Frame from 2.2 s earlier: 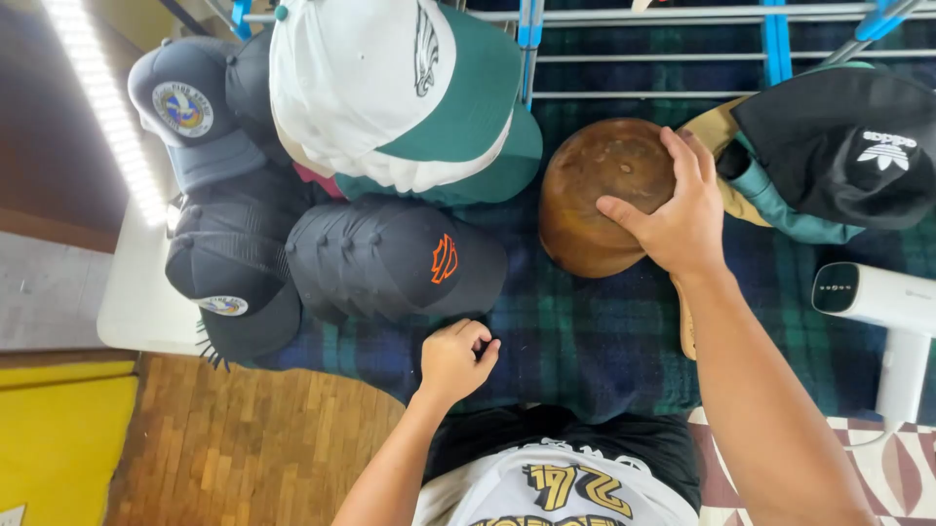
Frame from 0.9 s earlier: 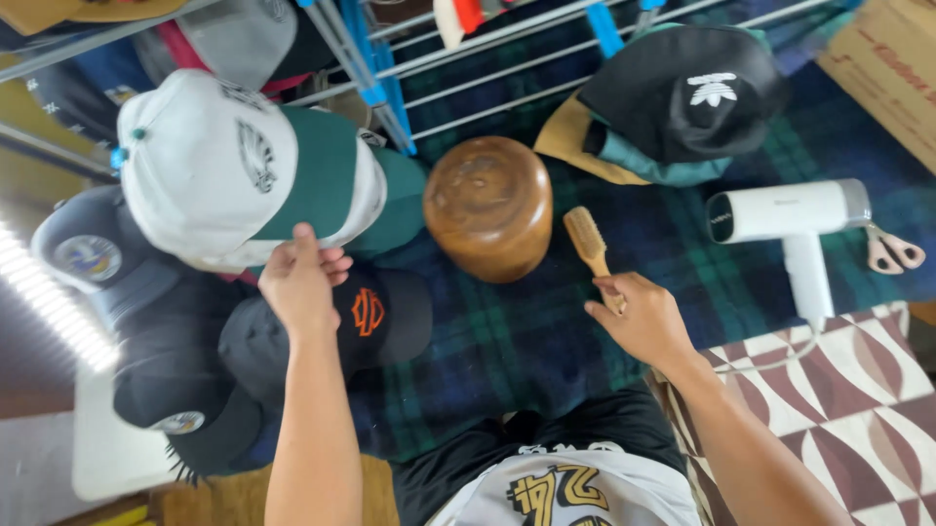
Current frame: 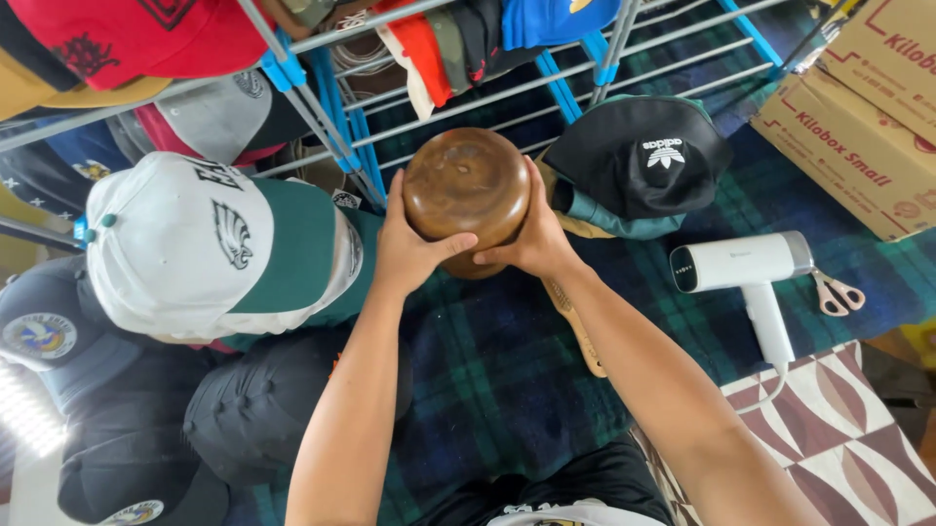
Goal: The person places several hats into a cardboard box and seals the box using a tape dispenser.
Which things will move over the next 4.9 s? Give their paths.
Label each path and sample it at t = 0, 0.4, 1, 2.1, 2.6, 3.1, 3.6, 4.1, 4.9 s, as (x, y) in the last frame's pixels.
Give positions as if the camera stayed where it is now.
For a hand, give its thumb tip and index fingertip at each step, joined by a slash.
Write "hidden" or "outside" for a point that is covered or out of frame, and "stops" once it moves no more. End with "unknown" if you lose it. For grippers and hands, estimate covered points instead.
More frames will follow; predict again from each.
wooden brush: (575, 324) (575, 324) (617, 251) (571, 186) stops
cardboard box with shipping label: hidden hidden hidden outside outside outside (647, 303) (514, 373) (517, 390)
left hand: (479, 240)/(399, 167) (468, 237)/(397, 199) (527, 391)/(507, 339) (514, 392)/(490, 345) unknown
right hand: (469, 257)/(529, 146) (483, 270)/(520, 175) (617, 283)/(627, 263) outside outside outside (632, 498)/(633, 407) (602, 427)/(630, 355) (689, 488)/(711, 497)

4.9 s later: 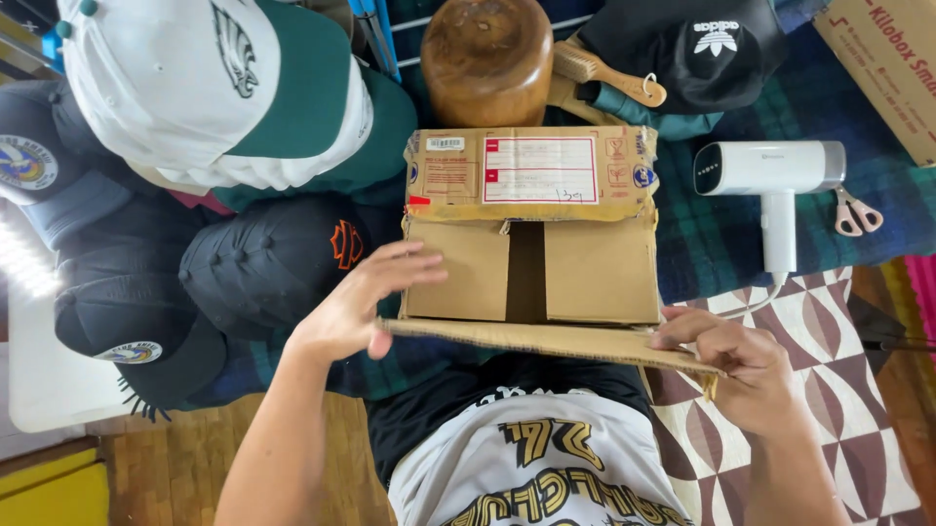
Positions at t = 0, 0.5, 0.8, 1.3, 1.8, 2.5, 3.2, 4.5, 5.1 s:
cardboard box with shipping label: (529, 256) (527, 239) (520, 255) (538, 233) (552, 259) (525, 244) (568, 278) (550, 227) (531, 238)
pair of white and green Eagles caps: (197, 73) (197, 73) (197, 73) (197, 73) (197, 73) (197, 73) (197, 73) (197, 73) (220, 88)
left hand: (374, 348)/(448, 277) (484, 344)/(472, 311) (496, 375)/(477, 332) (516, 386)/(514, 324) (551, 333)/(517, 310) (352, 291)/(371, 278) (451, 324)/(427, 252) (477, 322)/(445, 331) (404, 301)/(365, 262)
right hand: (683, 363)/(703, 371) (614, 359)/(599, 296) (548, 318)/(528, 309) (666, 209)/(631, 151) (604, 216)/(602, 206) (676, 91)/(717, 43) (684, 214)/(759, 122) (582, 149)/(608, 107) (314, 78)/(333, 85)

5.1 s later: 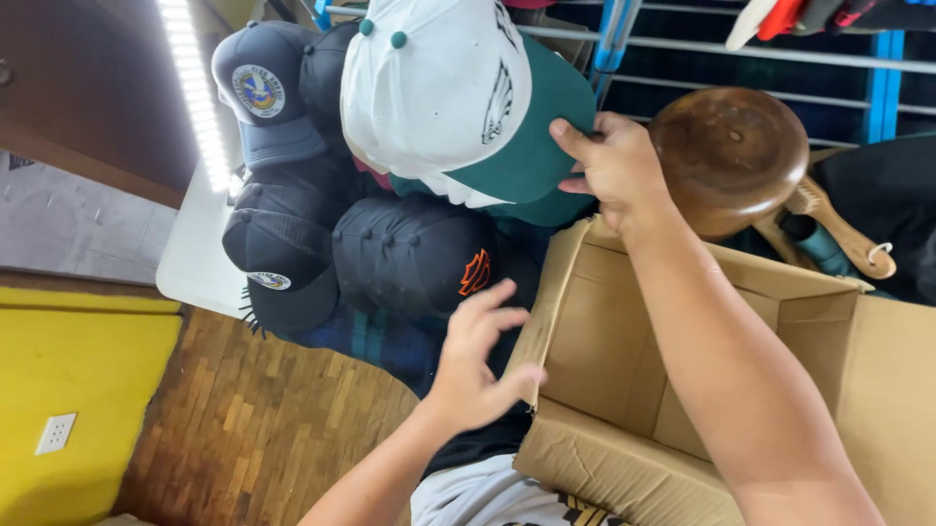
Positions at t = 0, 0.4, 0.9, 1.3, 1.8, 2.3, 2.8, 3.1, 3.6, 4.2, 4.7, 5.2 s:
pair of white and green Eagles caps: (465, 99) (465, 96) (655, 210) (655, 337) (633, 329) (613, 303) stops
pair of white and green Eagles caps: hidden hidden (523, 128) (523, 128) (523, 128) (531, 127) (539, 107) (667, 175) (670, 339) (652, 338) (648, 290) (648, 290)
white and green Eagles cap: hidden hidden (476, 87) (476, 87) (476, 87) (476, 87) (476, 87) (476, 87) (476, 87) (505, 110) (513, 115) (510, 99)
left hand: (546, 372)/(524, 316) (361, 118)/(306, 96) (405, 119)/(440, 79) (582, 304)/(567, 220) (587, 308)/(566, 235) (528, 156)/(504, 155) (520, 90)/(495, 68) (642, 198)/(589, 180) (627, 364)/(653, 308) (518, 134)/(437, 78) (516, 144)/(465, 93) (500, 43)/(451, 39)
right hand: (554, 123)/(561, 129) (566, 111)/(562, 99) (747, 221)/(758, 155) (723, 376)/(736, 339) (657, 377)/(697, 316) (666, 372)/(688, 329) (689, 366)/(699, 330) (848, 365)/(856, 273) (697, 392)/(717, 334) (681, 398)/(707, 320) (689, 382)/(711, 326) (737, 363)/(750, 311)

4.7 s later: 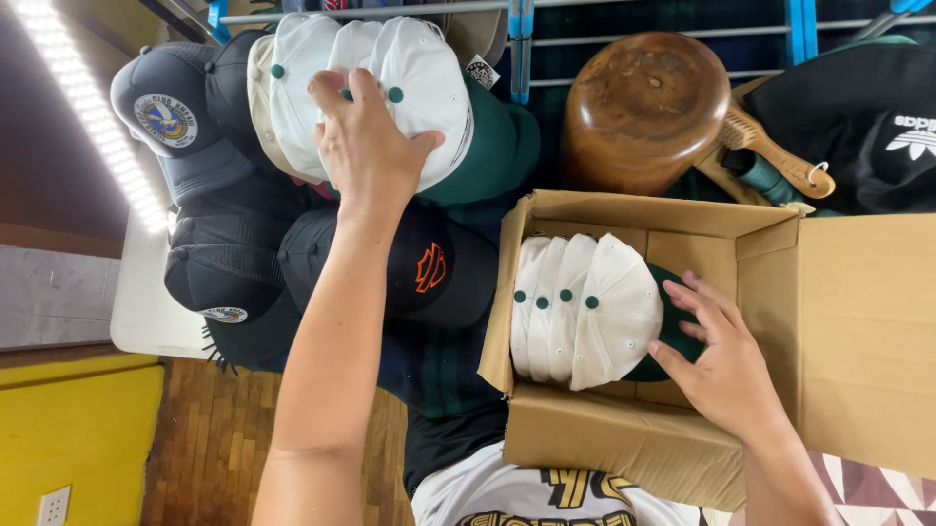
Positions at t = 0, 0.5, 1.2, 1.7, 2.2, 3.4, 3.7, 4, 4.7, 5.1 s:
white and green Eagles cap: (427, 110) (408, 94) (681, 317) (665, 318) (650, 319) (606, 275) (597, 265) stops
pair of white and green Eagles caps: (304, 88) (304, 88) (304, 88) (304, 88) (304, 88) (739, 275) (815, 287) (793, 308) (688, 323) (676, 328)
left hand: (441, 137)/(375, 94) (393, 37)/(334, 42) (631, 349)/(591, 347) (665, 391)/(618, 323) (624, 346)/(619, 270) (693, 311)/(625, 305) (679, 337)/(681, 287) (666, 393)/(663, 325) (613, 380)/(620, 290) (607, 382)/(589, 336)
right hand: (654, 346)/(667, 286) (695, 319)/(700, 265) (740, 333)/(764, 280) (692, 329)/(714, 261) (633, 349)/(655, 273) (847, 296)/(793, 251) (915, 343)/(917, 291) (892, 346)/(889, 296) (757, 327)/(768, 297) (752, 331)/(776, 295)

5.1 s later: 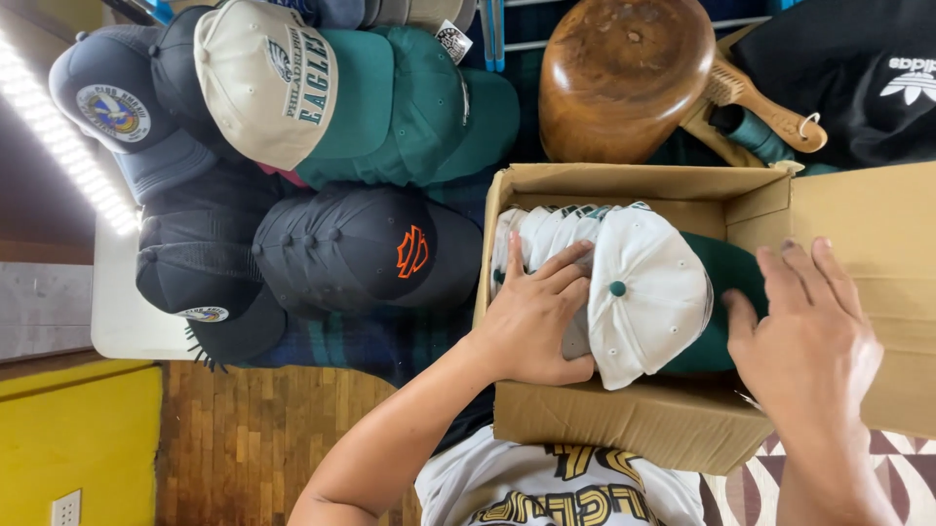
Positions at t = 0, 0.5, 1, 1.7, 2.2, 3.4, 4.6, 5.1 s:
cardboard box with shipping label: (639, 300) (639, 300) (639, 300) (639, 300) (639, 300) (690, 319) (652, 302) (652, 302)
beige and green Philadelphia Eagles cap: (288, 88) (288, 88) (288, 88) (288, 88) (288, 88) (288, 88) (299, 97) (753, 231)
left hand: (596, 358)/(576, 311) (611, 353)/(594, 298) (668, 380)/(683, 267) (679, 377)/(714, 268) (669, 407)/(718, 296) (463, 340)/(471, 307) (288, 79)/(251, 94) (657, 365)/(644, 276)
right hand: (744, 294)/(767, 255) (639, 319)/(694, 231) (684, 276)/(694, 210) (778, 342)/(797, 316) (810, 378)/(796, 368) (920, 375)/(868, 349) unknown

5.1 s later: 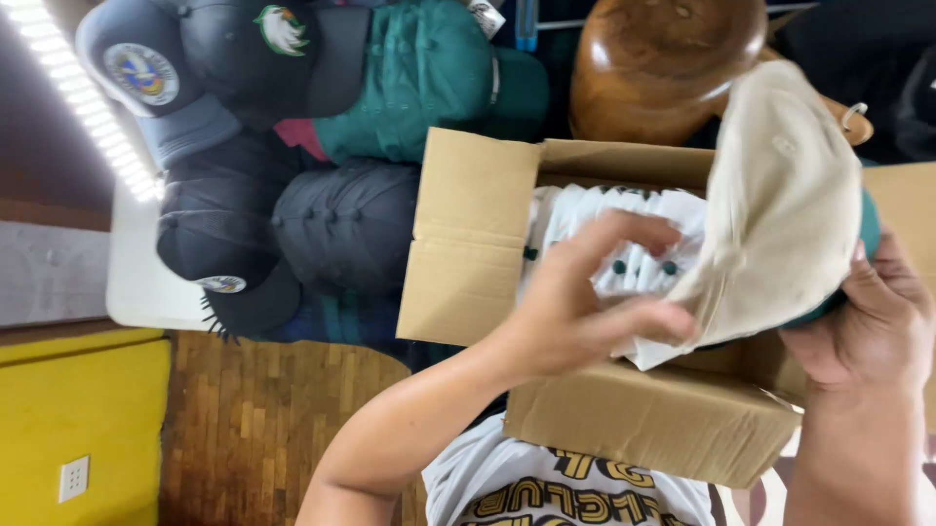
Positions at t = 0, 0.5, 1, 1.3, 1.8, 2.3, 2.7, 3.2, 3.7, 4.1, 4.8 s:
beige and green Philadelphia Eagles cap: (782, 212) (780, 281) (776, 283) (766, 288) (778, 289) (676, 283) (661, 278) (676, 285) (670, 280) (683, 284) (681, 279)
left hand: (684, 335)/(671, 248) (608, 279)/(562, 205) (636, 289)/(616, 182) (615, 272)/(599, 169) (654, 282)/(655, 205) (647, 320)/(680, 245) (620, 330)/(644, 272) (696, 346)/(714, 234) (637, 279)/(598, 197) (698, 332)/(725, 244) (428, 308)/(377, 275)
right hand: (844, 245)/(844, 202) (875, 293)/(895, 259) (865, 291)/(878, 257) (856, 290)/(866, 256) (861, 296)/(870, 262) (746, 302)/(758, 265) (642, 315)/(689, 231) (699, 304)/(748, 220) (671, 309)/(727, 219) (785, 323)/(828, 265) (754, 443)/(769, 434)

